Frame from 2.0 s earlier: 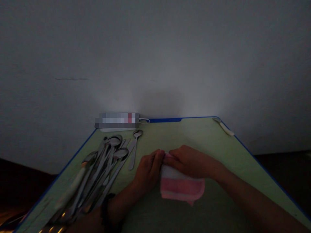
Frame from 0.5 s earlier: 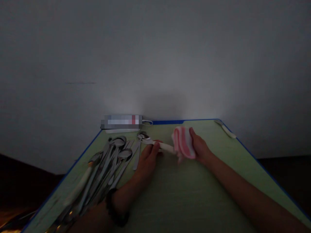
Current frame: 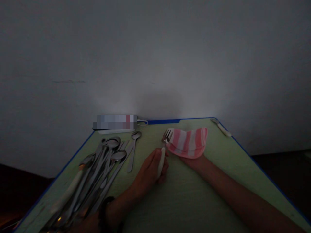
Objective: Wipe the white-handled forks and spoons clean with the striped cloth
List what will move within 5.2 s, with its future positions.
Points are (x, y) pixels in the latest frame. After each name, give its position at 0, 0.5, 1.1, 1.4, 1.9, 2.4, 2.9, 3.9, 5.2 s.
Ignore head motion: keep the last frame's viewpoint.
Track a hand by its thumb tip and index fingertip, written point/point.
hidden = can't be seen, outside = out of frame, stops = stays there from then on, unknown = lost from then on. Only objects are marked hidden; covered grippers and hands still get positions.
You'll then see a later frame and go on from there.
pink and white striped cloth: hidden hidden (172, 147) (172, 148) (171, 149) (172, 145) (169, 146) (171, 140) (171, 138)
white-handled fork: (163, 151) (170, 153) (172, 162) (170, 162) (170, 162) (170, 160) (164, 161) (168, 155) (170, 152)
left hand: (162, 151)/(168, 158) (170, 156)/(173, 179) (179, 169)/(184, 165) (176, 167)/(178, 173) (174, 164)/(179, 173) (174, 167)/(174, 171) (172, 161)/(171, 169) (167, 164)/(174, 166) (171, 160)/(172, 170)

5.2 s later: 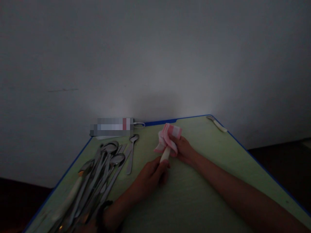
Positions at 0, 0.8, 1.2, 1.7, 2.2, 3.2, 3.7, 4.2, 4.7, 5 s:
pink and white striped cloth: (168, 138) (170, 136) (165, 140) (168, 138) (161, 143) (166, 138) (171, 135) (163, 144) (170, 137) (173, 135)
white-handled fork: (167, 152) (167, 152) (165, 156) (165, 153) (162, 151) (162, 152) (166, 152) (160, 151) (167, 152) (168, 151)
left hand: (168, 160)/(169, 170) (168, 161)/(167, 174) (168, 160)/(167, 173) (167, 158)/(167, 170) (167, 157)/(163, 177) (164, 155)/(163, 167) (164, 162)/(159, 178) (164, 155)/(161, 170) (168, 161)/(163, 174) (165, 162)/(159, 180)
right hand: (170, 136)/(167, 138) (174, 133)/(169, 141) (168, 137)/(165, 139) (171, 134)/(166, 141) (163, 143)/(158, 145) (170, 134)/(167, 136) (174, 132)/(172, 138) (162, 144)/(161, 147) (172, 133)/(168, 139) (176, 131)/(173, 136)

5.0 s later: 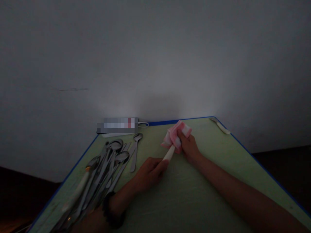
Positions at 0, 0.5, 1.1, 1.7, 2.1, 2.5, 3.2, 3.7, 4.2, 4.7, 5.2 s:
pink and white striped cloth: (176, 135) (181, 133) (173, 136) (173, 137) (176, 133) (174, 134) (178, 139) (178, 136) (177, 138) (169, 137) (176, 139)
white-handled fork: (171, 150) (160, 144) (168, 146) (170, 150) (166, 144) (157, 139) (162, 140) (168, 146) (169, 147) (168, 151) (169, 147)
left hand: (168, 161)/(162, 178) (156, 152)/(159, 161) (165, 153)/(165, 164) (169, 159)/(169, 168) (161, 152)/(160, 166) (156, 148)/(158, 160) (158, 152)/(159, 165) (165, 157)/(164, 167) (167, 157)/(167, 167) stops
right hand: (180, 131)/(177, 137) (182, 130)/(179, 130) (184, 130)/(174, 129) (178, 131)/(175, 137) (190, 126)/(177, 125) (180, 131)/(177, 127) (181, 131)/(176, 133) (188, 124)/(171, 126) (184, 127)/(172, 130) (178, 131)/(172, 132) (175, 134)/(170, 137)

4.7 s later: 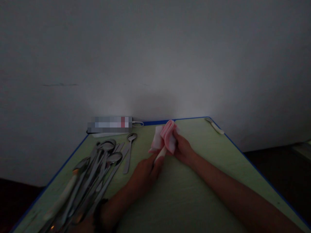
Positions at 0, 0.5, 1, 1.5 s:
pink and white striped cloth: (165, 137) (171, 139) (167, 140) (172, 140)
left hand: (162, 158)/(163, 165) (162, 158)/(163, 167) (166, 165)/(166, 172) (163, 160)/(163, 172)

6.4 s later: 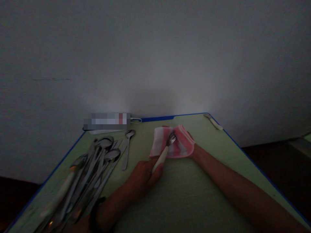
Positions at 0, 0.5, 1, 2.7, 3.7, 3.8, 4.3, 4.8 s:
pink and white striped cloth: (173, 142) (170, 141) (168, 139) hidden (160, 141) (161, 140) (161, 138) (159, 141)
white-handled fork: (165, 151) (163, 147) (161, 144) (161, 149) (160, 154) (161, 154) (161, 151) (162, 144)
left hand: (162, 164)/(166, 158) (161, 158)/(161, 168) (162, 157)/(161, 164) (165, 161)/(166, 167) (165, 155)/(165, 162) (165, 157)/(167, 162) (163, 153)/(165, 159) (158, 154)/(161, 165)

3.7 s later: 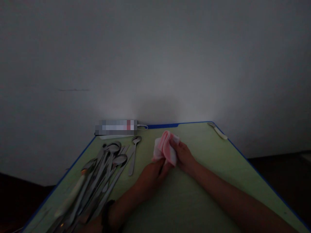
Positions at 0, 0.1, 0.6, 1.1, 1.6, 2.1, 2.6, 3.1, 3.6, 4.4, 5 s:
pink and white striped cloth: (166, 148) (166, 147) (166, 145) (164, 148) (169, 144) (167, 147) (169, 144) (170, 147) (174, 148) (178, 142) (179, 145)
white-handled fork: (166, 161) (167, 161) (167, 158) (167, 151) (170, 159) (165, 163) (164, 150) (175, 150) (208, 138) (217, 131) (217, 131)
left hand: (170, 162)/(170, 169) (170, 164)/(171, 169) (168, 160)/(170, 166) (164, 161)/(165, 172) (169, 169)/(165, 179) (170, 164)/(171, 165) (162, 157)/(163, 164) (168, 161)/(171, 163) (171, 166)/(176, 162) (181, 152)/(183, 147) (179, 153)/(181, 148)
right hand: (172, 140)/(168, 142) (173, 139)/(168, 141) (174, 139)/(168, 144) (171, 144)/(166, 148) (176, 137)/(173, 143) (171, 140)/(171, 147) (175, 138)/(174, 136) (180, 143)/(175, 144) (208, 142)/(206, 134) (216, 135)/(213, 130) (203, 140)/(199, 136)

